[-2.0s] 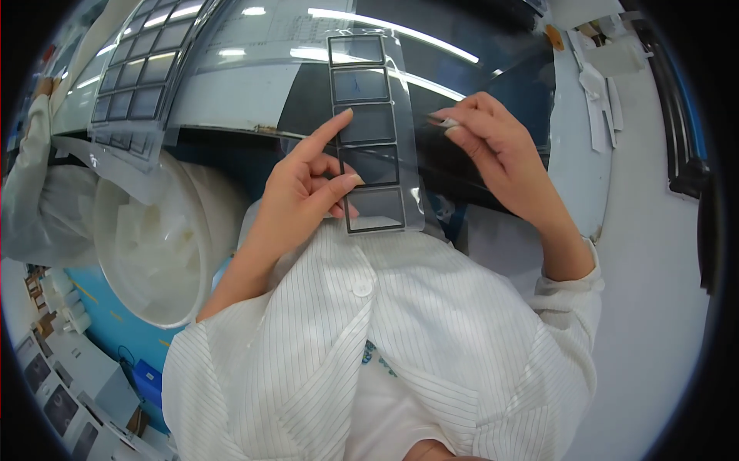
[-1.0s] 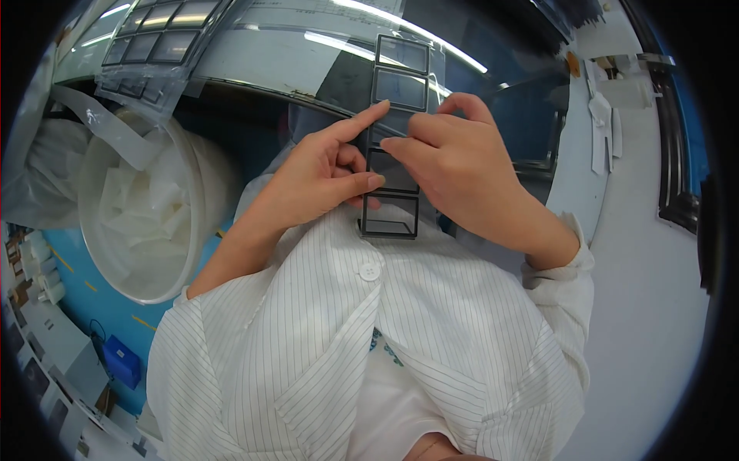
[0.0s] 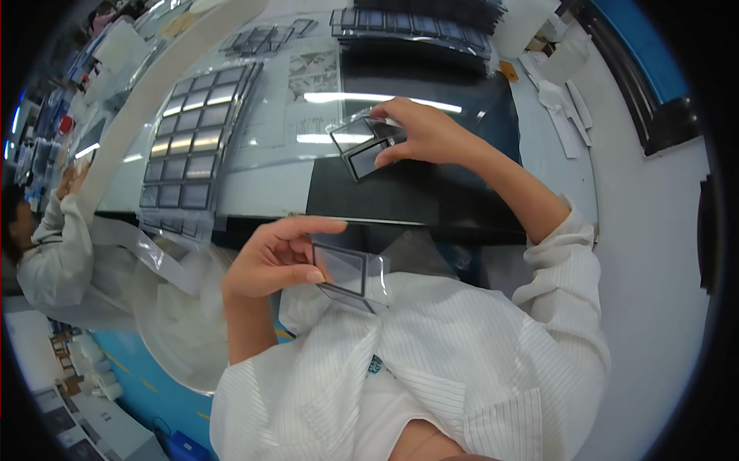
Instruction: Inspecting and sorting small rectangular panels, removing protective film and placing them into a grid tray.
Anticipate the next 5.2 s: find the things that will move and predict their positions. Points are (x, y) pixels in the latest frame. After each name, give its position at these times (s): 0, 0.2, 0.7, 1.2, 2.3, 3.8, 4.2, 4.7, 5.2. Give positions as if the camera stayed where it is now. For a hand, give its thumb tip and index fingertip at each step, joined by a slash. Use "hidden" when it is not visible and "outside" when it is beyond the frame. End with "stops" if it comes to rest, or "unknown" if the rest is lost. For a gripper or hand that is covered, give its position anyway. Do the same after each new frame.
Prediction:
three-panel strip with blue mark: (367, 148) (363, 146) (375, 145) outside hidden hidden hidden hidden hidden
two-panel strip: (345, 282) (353, 270) (349, 157) (440, 104) (448, 84) (284, 36) hidden hidden hidden
slim silver craft knife: hidden hidden hidden hidden outside hidden (318, 35) (531, 119) (541, 126)
left hand: (320, 280)/(336, 227) (330, 268)/(349, 216) (336, 133)/(364, 97) (422, 97)/(434, 84) (412, 76)/(414, 71) (374, 56)/(382, 70) (382, 73)/(385, 79) (384, 84)/(378, 87) (366, 95)/(362, 101)
right hand: (382, 162)/(376, 118) (376, 159)/(360, 105) (382, 146)/(382, 128) outside outside/(428, 1) (267, 26)/(278, 28) (313, 58)/(325, 51) (534, 131)/(533, 124) (386, 122)/(381, 97)

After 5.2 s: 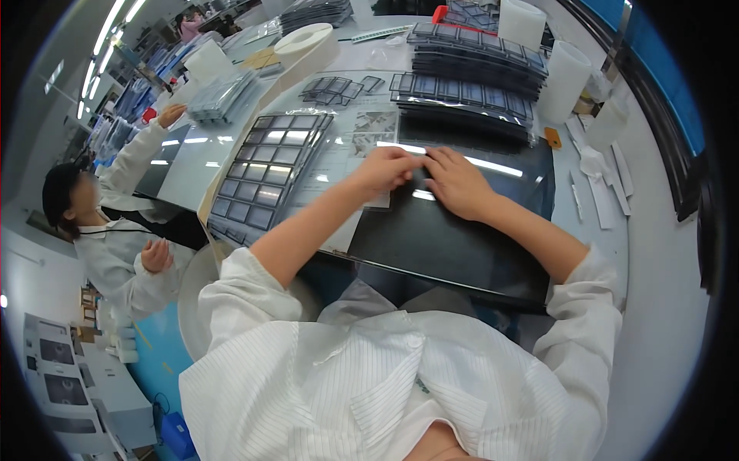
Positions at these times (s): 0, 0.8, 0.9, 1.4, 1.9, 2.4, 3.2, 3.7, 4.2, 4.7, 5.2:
clear sheet of black-framed panels with blue mark: (263, 167) (263, 167) (263, 167) (263, 167) (263, 167) (263, 167) (256, 167) (246, 147) (234, 143) (178, 188) (259, 227)
left hand: (415, 157)/(412, 162) (305, 136)/(300, 131) (310, 133)/(304, 129) (311, 131)/(306, 132) (308, 129)/(305, 131) (313, 129)/(303, 131) (309, 124)/(303, 126) (280, 122)/(277, 126) (300, 128)/(295, 131) (310, 128)/(282, 127) (273, 199)/(326, 171)
right hand: (431, 184)/(428, 160) (410, 184)/(404, 162) (410, 184)/(404, 162) (408, 185)/(403, 162) (407, 184)/(403, 163) (408, 185)/(402, 162) (407, 184)/(402, 162) (399, 177)/(389, 161) (238, 114)/(262, 110) (169, 145)/(182, 131) (441, 81)/(435, 78)

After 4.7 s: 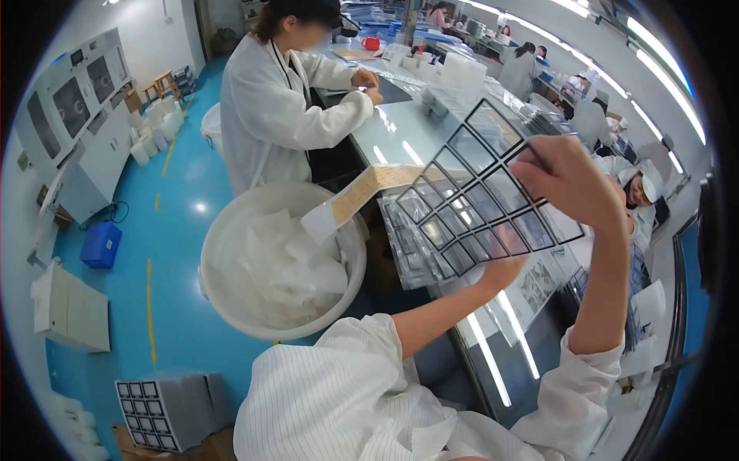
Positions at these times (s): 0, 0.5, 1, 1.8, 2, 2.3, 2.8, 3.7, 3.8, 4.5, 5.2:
clear sheet of black-framed panels with blue mark: (485, 196) (551, 334) (516, 407) (510, 413) (509, 417) (514, 417) (498, 437) (498, 439) (498, 439) (486, 436) (502, 408)
left hand: (521, 241)/(508, 216) (485, 270)/(539, 304) (500, 367)/(499, 366) (500, 350)/(488, 361) (500, 351)/(487, 365) (505, 344)/(496, 359) (487, 380)/(475, 390) (484, 382)/(474, 390) (483, 381)/(473, 388) (475, 369)/(464, 378) (481, 337)/(472, 351)
right hand: (519, 166)/(533, 174) (625, 335)/(621, 325) (541, 442)/(536, 442) (552, 439)/(536, 446) (553, 443)/(538, 452) (553, 446)/(539, 453) outside outside outside (543, 459)/outside (559, 444)/(540, 450)

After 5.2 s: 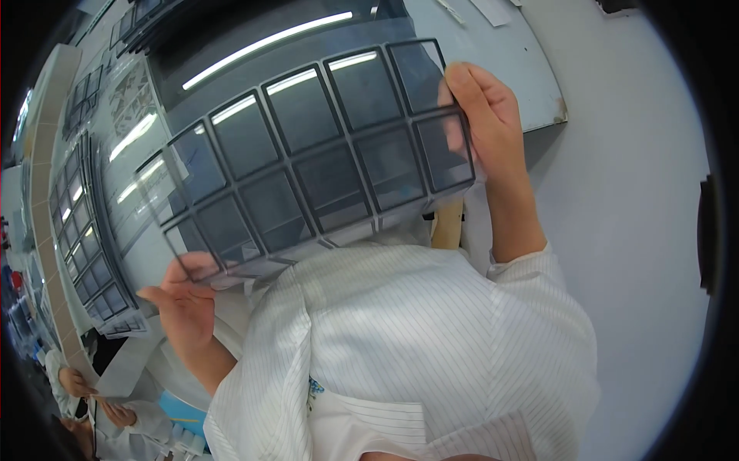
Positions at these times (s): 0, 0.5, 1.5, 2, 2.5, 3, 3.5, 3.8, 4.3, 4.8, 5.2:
clear sheet of black-framed panels with blue mark: (303, 190) (283, 176) (304, 178) (329, 167) (310, 138) (305, 139) (305, 138) (306, 138) (311, 140) (299, 145) (302, 148)
left hand: (170, 262)/(197, 258) (165, 246)/(182, 249) (190, 243)/(207, 261) (234, 246)/(239, 263) (189, 196)/(217, 238) (186, 196)/(206, 243) (188, 199)/(203, 245) (194, 197)/(207, 247) (200, 197)/(208, 246) (189, 205)/(203, 248) (195, 205)/(206, 248)
right hand: (451, 68)/(443, 111) (401, 56)/(409, 98) (437, 49)/(426, 74) (458, 49)/(442, 59) (447, 21)/(446, 44) (447, 21)/(436, 37) (446, 25)/(430, 33) (445, 28)/(430, 36) (442, 30)/(427, 40) (436, 30)/(420, 41) (436, 32)/(419, 45)

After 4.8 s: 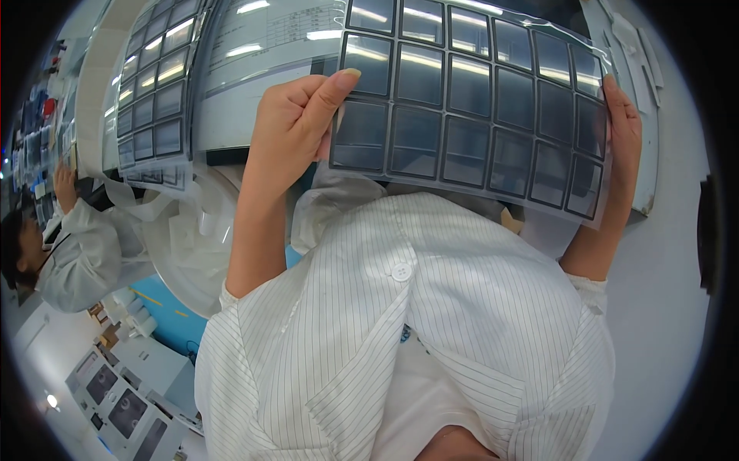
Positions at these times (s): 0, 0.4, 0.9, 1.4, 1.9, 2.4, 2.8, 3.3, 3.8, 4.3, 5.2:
slim silver craft knife: (616, 64) (616, 64) (616, 64) (616, 64) (610, 64) (604, 64) (599, 64) (649, 77) (611, 87) (652, 84) (622, 31)
clear sheet of black-framed panels with blue mark: (482, 95) (483, 98) (488, 99) (491, 108) (467, 127) (466, 127) (488, 118) (513, 131) (513, 117) (614, 136) (600, 97)
left hand: (353, 74)/(331, 126) (358, 78)/(333, 129) (368, 140)/(342, 156) (336, 153)/(316, 164) (330, 158)/(315, 148) (348, 142)/(314, 84) (344, 126)/(331, 65) (441, 84)/(432, 21) (401, 90)/(393, 16) (553, 122)/(543, 60) outside
right hand: (608, 85)/(593, 83) (608, 86)/(591, 86) (604, 83)/(587, 88) (592, 87)/(584, 113) (618, 70)/(623, 67) (616, 63)/(618, 62) (589, 62)/(585, 70) (635, 81)/(629, 80) (591, 88)/(591, 95) (646, 84)/(653, 94) outside

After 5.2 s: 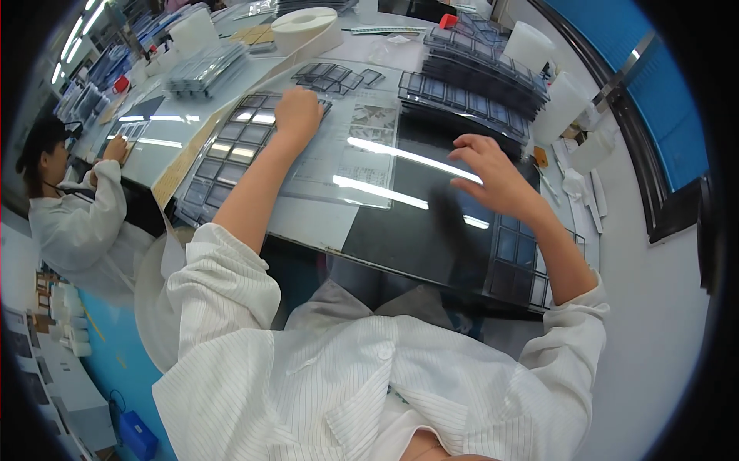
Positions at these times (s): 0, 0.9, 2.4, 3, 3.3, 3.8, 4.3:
clear sheet of black-framed panels with one corner missing: (237, 150) (234, 149) (425, 279) (413, 286) (406, 289) (398, 278) (405, 272)
left hand: (319, 109)/(309, 106) (314, 96)/(306, 97) (344, 258)/(344, 277) (334, 260)/(332, 276) (325, 257)/(325, 274) (317, 246)/(317, 265) (320, 237)/(320, 256)
right hand: (461, 182)/(456, 158) (430, 182)/(418, 180) (520, 249)/(515, 270) (514, 250)/(508, 278) (510, 253)/(504, 281) (508, 246)/(502, 279) (509, 237)/(506, 271)

